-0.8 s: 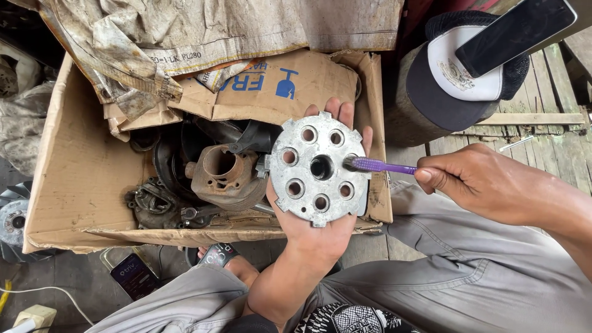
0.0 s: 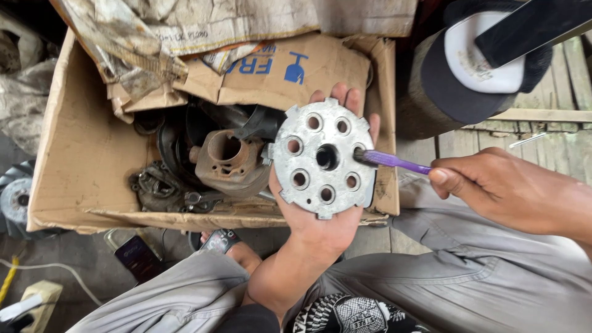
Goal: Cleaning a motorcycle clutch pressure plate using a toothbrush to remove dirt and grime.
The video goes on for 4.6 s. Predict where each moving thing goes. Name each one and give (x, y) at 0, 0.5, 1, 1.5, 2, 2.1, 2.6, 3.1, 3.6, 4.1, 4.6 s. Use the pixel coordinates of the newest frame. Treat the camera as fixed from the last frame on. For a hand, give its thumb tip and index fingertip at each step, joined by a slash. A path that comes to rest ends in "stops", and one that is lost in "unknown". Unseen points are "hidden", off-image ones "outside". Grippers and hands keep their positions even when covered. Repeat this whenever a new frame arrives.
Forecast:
silver metal clutch pressure plate: (325, 158) (314, 166) (314, 172) (304, 158) (291, 117) (286, 105) (270, 128) (311, 230) (326, 230) (336, 231) (338, 231)
purple toothbrush: (413, 166) (455, 156) (418, 168) (414, 158) (437, 83) (450, 81) (426, 149) (381, 135) (391, 180) (403, 188) (432, 128)
left hand: (286, 153)/(322, 102) (264, 177)/(300, 137) (267, 172)/(308, 101) (249, 151)/(288, 88) (214, 105)/(282, 51) (218, 96)/(298, 40) (163, 74)/(307, 51) (256, 157)/(355, 158) (299, 166)/(378, 190) (297, 165)/(389, 173) (300, 164)/(384, 169)
right hand: (438, 175)/(452, 201) (476, 164)/(471, 184) (437, 173)/(439, 196) (432, 158)/(430, 174) (463, 94)/(452, 122) (480, 90)/(463, 120) (487, 161)/(458, 152) (412, 140)/(419, 144) (417, 179)/(420, 176) (431, 179)/(434, 178) (444, 151)/(447, 155)

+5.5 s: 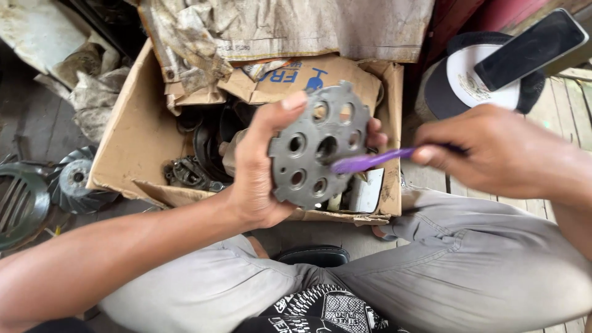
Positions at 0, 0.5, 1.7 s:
silver metal clutch pressure plate: (321, 148) (305, 120) (307, 107)
purple toothbrush: (396, 154) (398, 142) (395, 170)
left hand: (291, 103)/(359, 93) (257, 73)/(300, 59) (266, 75)/(308, 53)
right hand: (423, 153)/(427, 163) (416, 147)/(427, 165) (418, 170)/(431, 179)

